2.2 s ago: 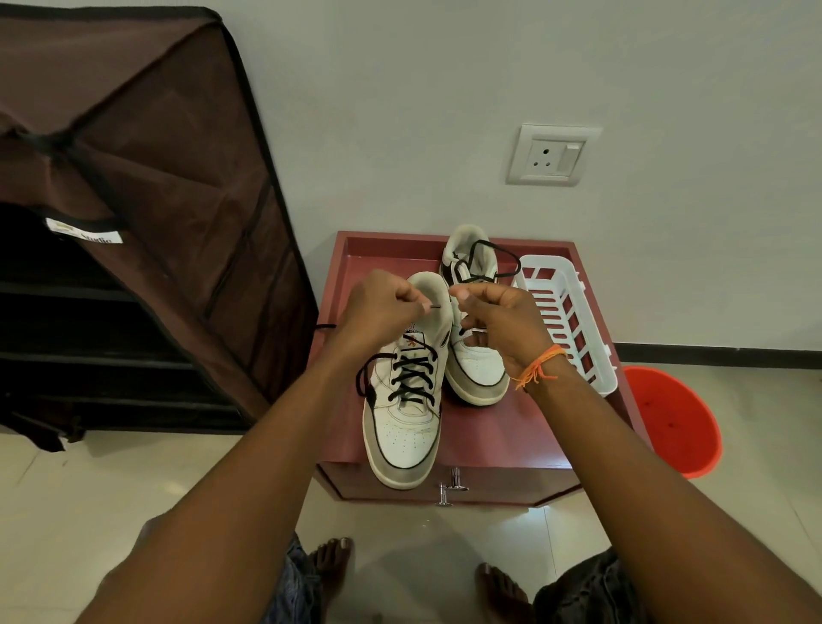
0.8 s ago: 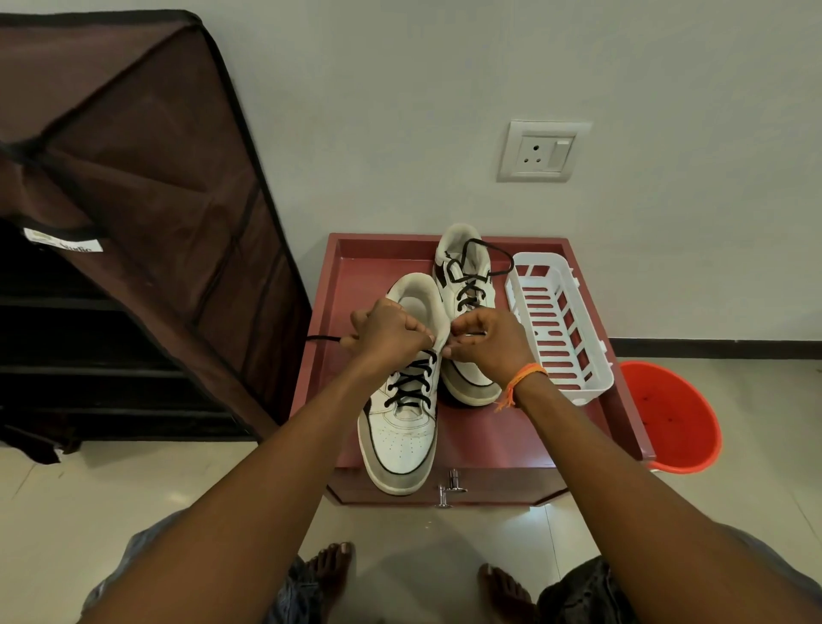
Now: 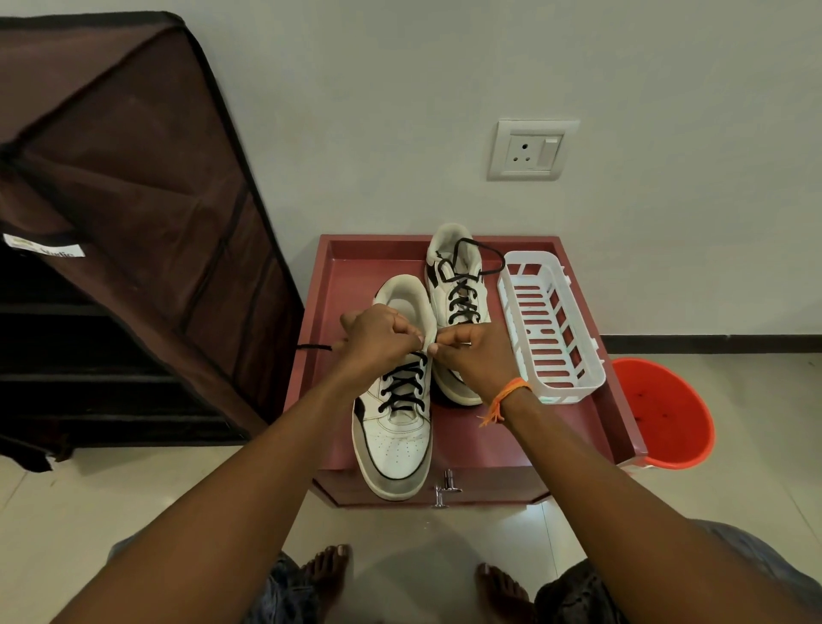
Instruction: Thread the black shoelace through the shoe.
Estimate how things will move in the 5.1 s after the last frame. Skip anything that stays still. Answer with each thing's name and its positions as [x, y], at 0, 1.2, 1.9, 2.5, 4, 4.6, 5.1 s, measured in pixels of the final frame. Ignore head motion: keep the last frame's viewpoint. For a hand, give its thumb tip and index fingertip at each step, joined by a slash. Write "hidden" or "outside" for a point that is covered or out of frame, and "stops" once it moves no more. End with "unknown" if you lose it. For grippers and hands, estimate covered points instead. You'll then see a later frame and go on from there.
left hand: [422, 336]/[421, 347] [409, 335]/[407, 346] [409, 338]/[412, 348] [415, 334]/[412, 349] [401, 340]/[410, 331] [389, 343]/[407, 332] [344, 314]/[359, 319]
right hand: [426, 346]/[430, 351] [436, 344]/[434, 354] [428, 344]/[428, 344] [440, 344]/[438, 356] [507, 301]/[498, 318] [476, 307]/[472, 325] [542, 273]/[528, 280]

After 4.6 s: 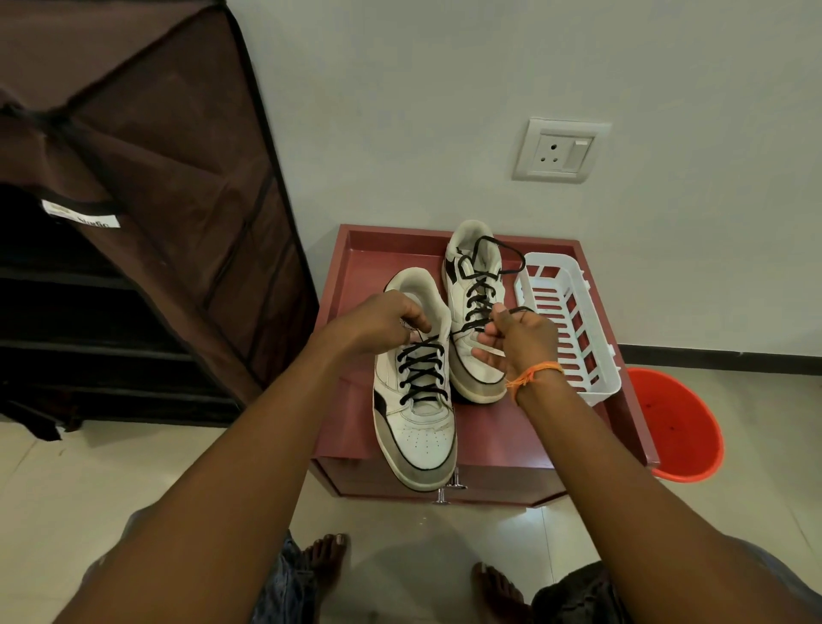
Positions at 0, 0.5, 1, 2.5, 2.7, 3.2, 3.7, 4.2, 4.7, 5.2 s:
left hand: [406, 335]/[424, 326] [364, 303]/[379, 309] [385, 320]/[383, 352] [416, 315]/[421, 316] [405, 323]/[409, 326] [446, 303]/[440, 284] [443, 314]/[438, 315] [409, 300]/[417, 320] [432, 315]/[433, 329] [432, 313]/[433, 321]
right hand: [496, 305]/[491, 323] [566, 275]/[552, 280] [566, 287]/[555, 264] [430, 317]/[420, 308] [442, 319]/[437, 326] [431, 327]/[431, 327] [430, 325]/[444, 304] [442, 324]/[448, 339] [450, 327]/[449, 330] [450, 333]/[435, 323]

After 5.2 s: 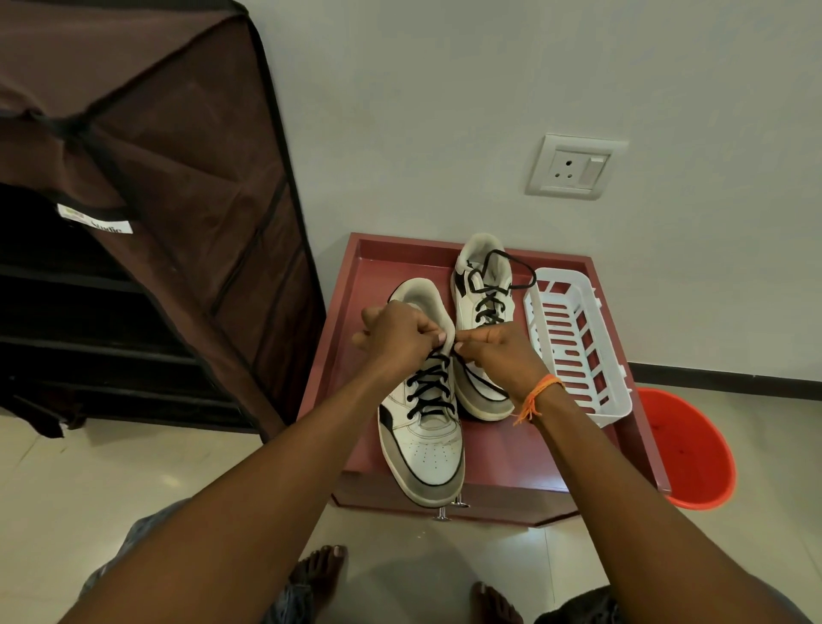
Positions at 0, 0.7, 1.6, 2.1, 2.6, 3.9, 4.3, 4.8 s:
white sneaker with black trim: [423, 396] [421, 396] [424, 398] [425, 397] [423, 398] [425, 375] [425, 375] [427, 401]
black shoelace: [430, 386] [429, 383] [432, 382] [432, 382] [428, 383] [507, 354] [498, 398] [435, 386]
left hand: [440, 327]/[440, 335] [460, 335]/[450, 341] [424, 338]/[405, 334] [416, 353]/[402, 342] [420, 344]/[403, 335] [499, 372]/[500, 380] [490, 404]/[463, 419] [406, 337]/[390, 366]
right hand: [458, 348]/[443, 337] [463, 340]/[462, 352] [475, 329]/[469, 340] [493, 331]/[484, 332] [497, 330]/[499, 302] [568, 299]/[566, 343] [619, 278]/[618, 322] [472, 329]/[473, 344]

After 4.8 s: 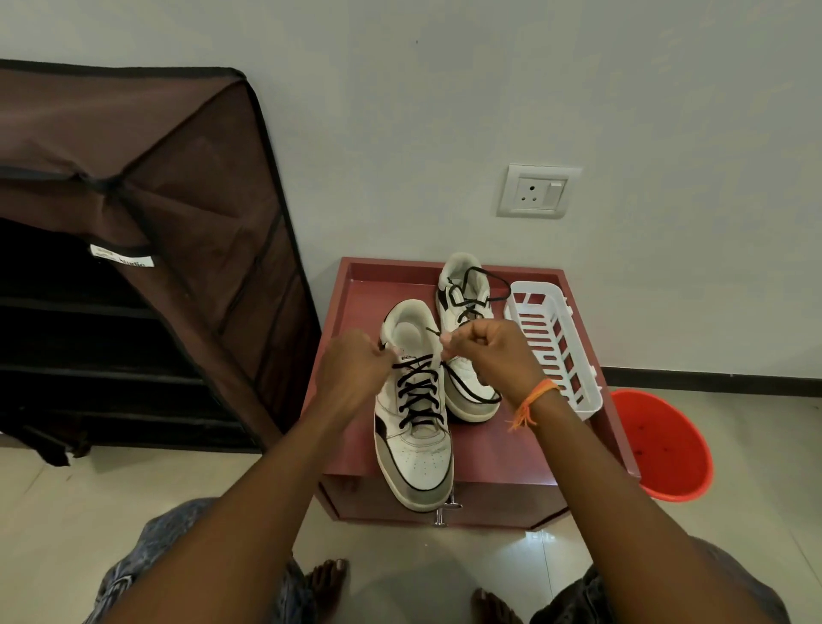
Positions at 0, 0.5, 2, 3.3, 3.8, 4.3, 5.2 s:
black shoelace: [419, 389] [401, 379] [397, 379] [406, 375] [403, 380] [401, 385] [387, 372]
left hand: [392, 348]/[379, 374] [403, 348]/[393, 371] [389, 353]/[394, 363] [320, 310]/[329, 318] [381, 335]/[374, 372] [390, 345]/[387, 358] [403, 292]/[409, 307]
right hand: [449, 337]/[451, 350] [416, 352]/[415, 342] [414, 352]/[409, 359] [426, 337]/[446, 366] [455, 325]/[450, 339] [433, 343]/[458, 370] [437, 289]/[431, 290]

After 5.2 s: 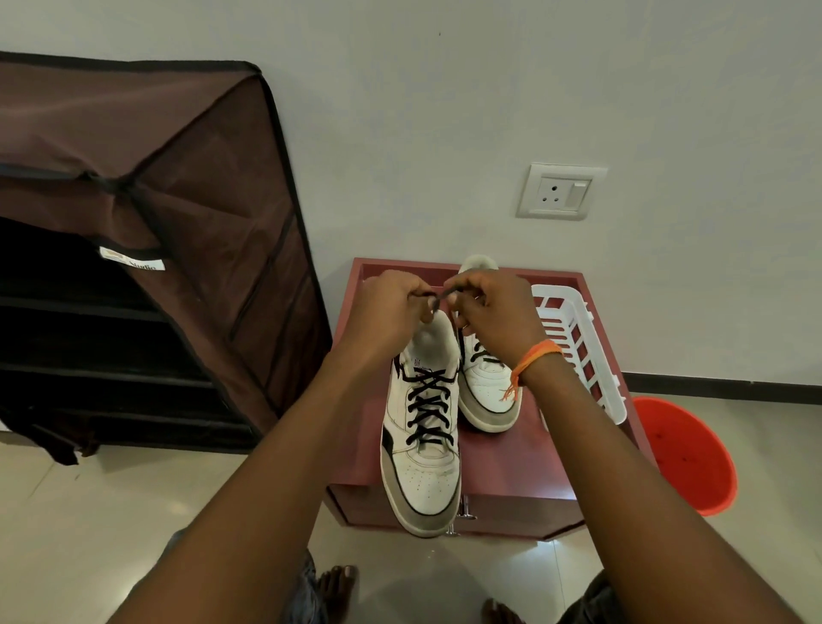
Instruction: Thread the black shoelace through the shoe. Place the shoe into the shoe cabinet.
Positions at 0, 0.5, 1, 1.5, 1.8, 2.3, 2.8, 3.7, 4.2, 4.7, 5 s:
white sneaker with black trim: [424, 418] [422, 420] [423, 414] [424, 416] [424, 417] [427, 417] [411, 383] [420, 335] [452, 310] [451, 313] [459, 300]
white sneaker with black trim: [487, 360] [487, 360] [487, 360] [487, 360] [487, 360] [490, 331] [491, 414] [474, 381] [479, 344] [469, 360] [467, 343]
black shoelace: [429, 401] [425, 376] [432, 367] [432, 371] [424, 370] [481, 287] stops
left hand: [422, 297]/[428, 312] [435, 331]/[434, 318] [423, 301]/[435, 283] [419, 339]/[427, 337] [409, 332]/[423, 337] [467, 402]/[402, 340] [435, 398]/[428, 311] [427, 426]/[450, 310] [414, 369]/[432, 278] [503, 410]/[495, 360] [450, 408]/[449, 395]
right hand: [458, 294]/[451, 295] [446, 330]/[434, 331] [466, 328]/[451, 326] [444, 337]/[440, 344] [429, 340]/[431, 345] [494, 325]/[489, 328] [477, 375]/[478, 374] [497, 354]/[498, 329] [512, 345]/[514, 317] [539, 357]/[515, 325] [525, 354]/[509, 308]

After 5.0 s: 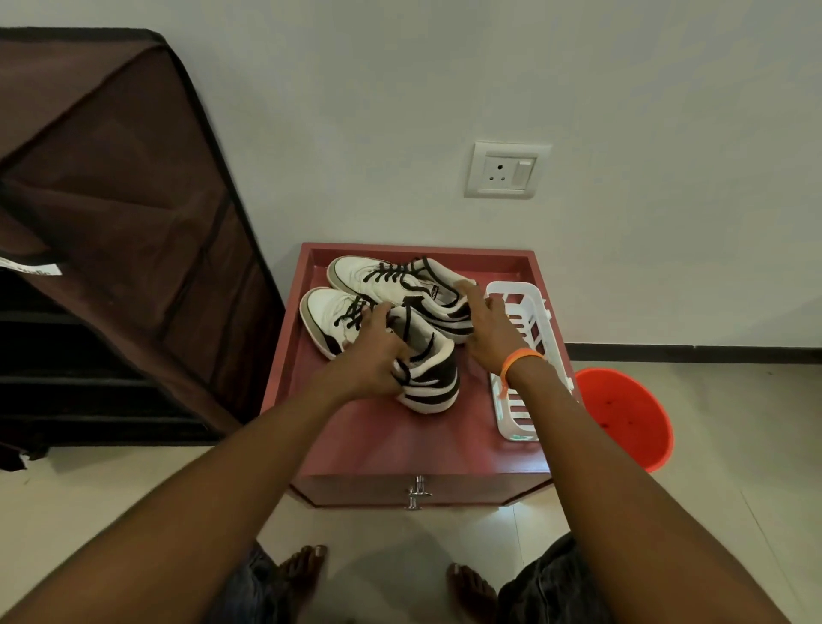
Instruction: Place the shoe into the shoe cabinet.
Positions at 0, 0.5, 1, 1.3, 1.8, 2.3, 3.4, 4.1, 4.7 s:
white sneaker with black trim: [403, 288] [405, 326] [409, 344] [411, 339] [417, 353] [417, 323] outside outside outside
white sneaker with black trim: [380, 347] [358, 372] [331, 401] [339, 380] [333, 396] [318, 316] hidden outside outside
left hand: [399, 396]/[399, 383] [340, 413]/[356, 405] [352, 382]/[359, 379] [383, 384]/[385, 382] [349, 405]/[345, 383] [326, 365]/[333, 354] outside outside outside
right hand: [472, 339]/[456, 293] [424, 378]/[432, 364] [395, 386]/[394, 378] [407, 378]/[400, 368] [381, 459]/[390, 415] [362, 415]/[384, 394] outside outside outside

